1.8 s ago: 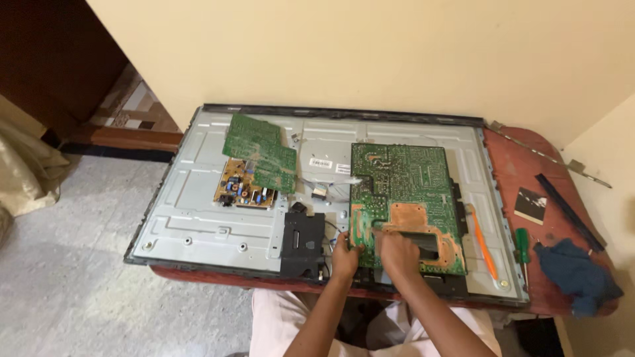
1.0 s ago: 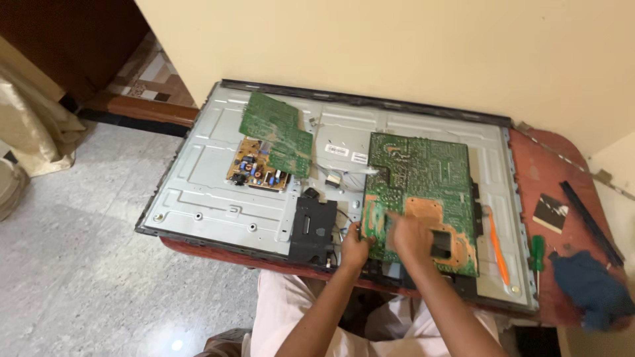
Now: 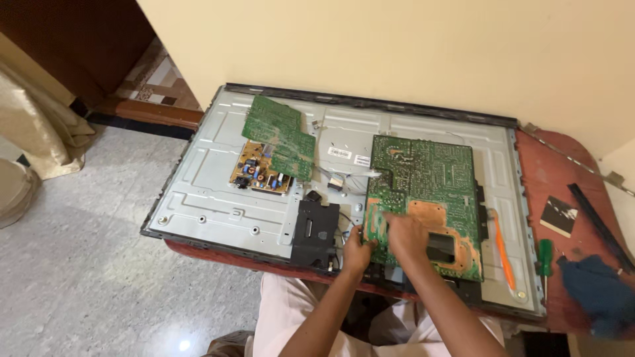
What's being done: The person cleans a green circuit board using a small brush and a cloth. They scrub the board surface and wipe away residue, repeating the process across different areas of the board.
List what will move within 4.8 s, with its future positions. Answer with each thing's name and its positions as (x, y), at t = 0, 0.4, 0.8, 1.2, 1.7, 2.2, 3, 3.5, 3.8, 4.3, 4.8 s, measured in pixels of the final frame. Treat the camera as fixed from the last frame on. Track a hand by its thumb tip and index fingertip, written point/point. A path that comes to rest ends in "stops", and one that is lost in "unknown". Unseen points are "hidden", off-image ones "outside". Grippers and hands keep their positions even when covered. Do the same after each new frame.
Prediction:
right hand: (395, 223)/(383, 213) (393, 221)/(388, 217) (398, 223)/(389, 216) (394, 222)/(387, 218) (390, 233)/(380, 227) (385, 234)/(378, 230) (385, 225)/(378, 221) (382, 229)/(376, 226) (380, 230)/(374, 227) (382, 231)/(377, 228) (384, 225)/(379, 222)

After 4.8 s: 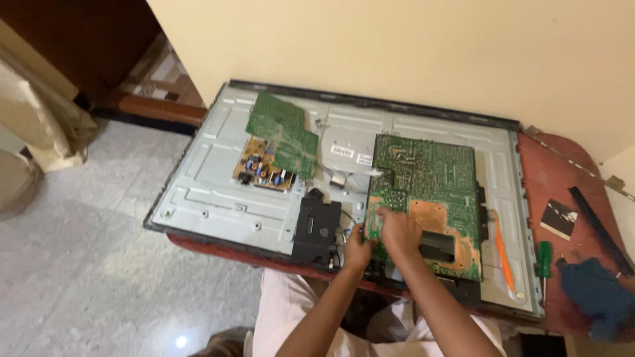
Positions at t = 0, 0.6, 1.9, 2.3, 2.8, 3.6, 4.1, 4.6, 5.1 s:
orange toothbrush: (504, 254) (503, 234) (419, 244) (412, 251) (373, 266) (371, 256) (411, 237) (417, 243) (371, 266)
left hand: (376, 239)/(369, 226) (369, 239)/(358, 226) (344, 227)/(349, 218) (341, 226)/(345, 217) (343, 227)/(348, 217) (344, 224)/(351, 215) (338, 224)/(350, 218) stops
right hand: (387, 220)/(381, 218) (482, 250)/(494, 243) (410, 266)/(411, 240) (404, 274)/(400, 258) (394, 293)/(391, 276) (398, 285)/(393, 265) (410, 261)/(410, 241) (413, 278)/(413, 257) (393, 293)/(390, 275)

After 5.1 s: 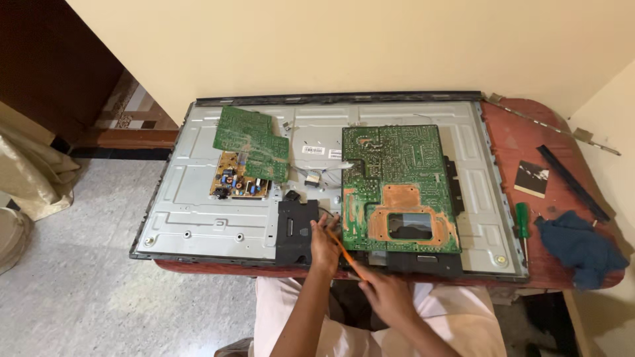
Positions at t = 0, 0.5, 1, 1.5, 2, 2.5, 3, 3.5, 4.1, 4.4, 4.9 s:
orange toothbrush: (346, 254) (485, 209) (464, 211) stops
small red-handled metal scraping tool: hidden (484, 224) (495, 221) (384, 204) (380, 211) (381, 215) (378, 209) (376, 212) (388, 204) (377, 214) (378, 215)
left hand: (312, 222)/(327, 214) (334, 222)/(340, 214) (334, 224)/(341, 215) (350, 232)/(343, 215) stops
right hand: (371, 275)/(367, 259) (482, 231)/(489, 218) (489, 225)/(484, 208) (374, 206)/(367, 205) (364, 217)/(369, 214) (366, 217)/(370, 216) (364, 214)/(364, 212) (364, 214)/(364, 212) (371, 206)/(369, 206) (363, 217)/(364, 210) (364, 217)/(364, 217)

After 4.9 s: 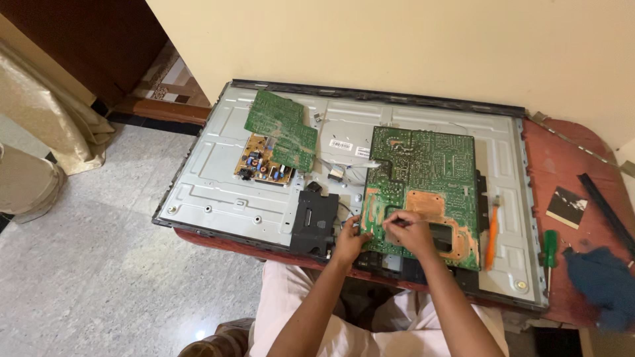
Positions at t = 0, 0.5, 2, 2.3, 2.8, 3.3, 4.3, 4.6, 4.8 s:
small red-handled metal scraping tool: (400, 222) (396, 219) (394, 231) (395, 243) (394, 240) (393, 239) (389, 238) (410, 234) (406, 226)
right hand: (385, 222)/(385, 221) (383, 222)/(383, 219) (380, 230)/(383, 226) (381, 237)/(385, 233) (380, 236)/(383, 233) (379, 238)/(383, 234) (378, 236)/(379, 231) (388, 229)/(387, 227) (388, 221)/(388, 217)

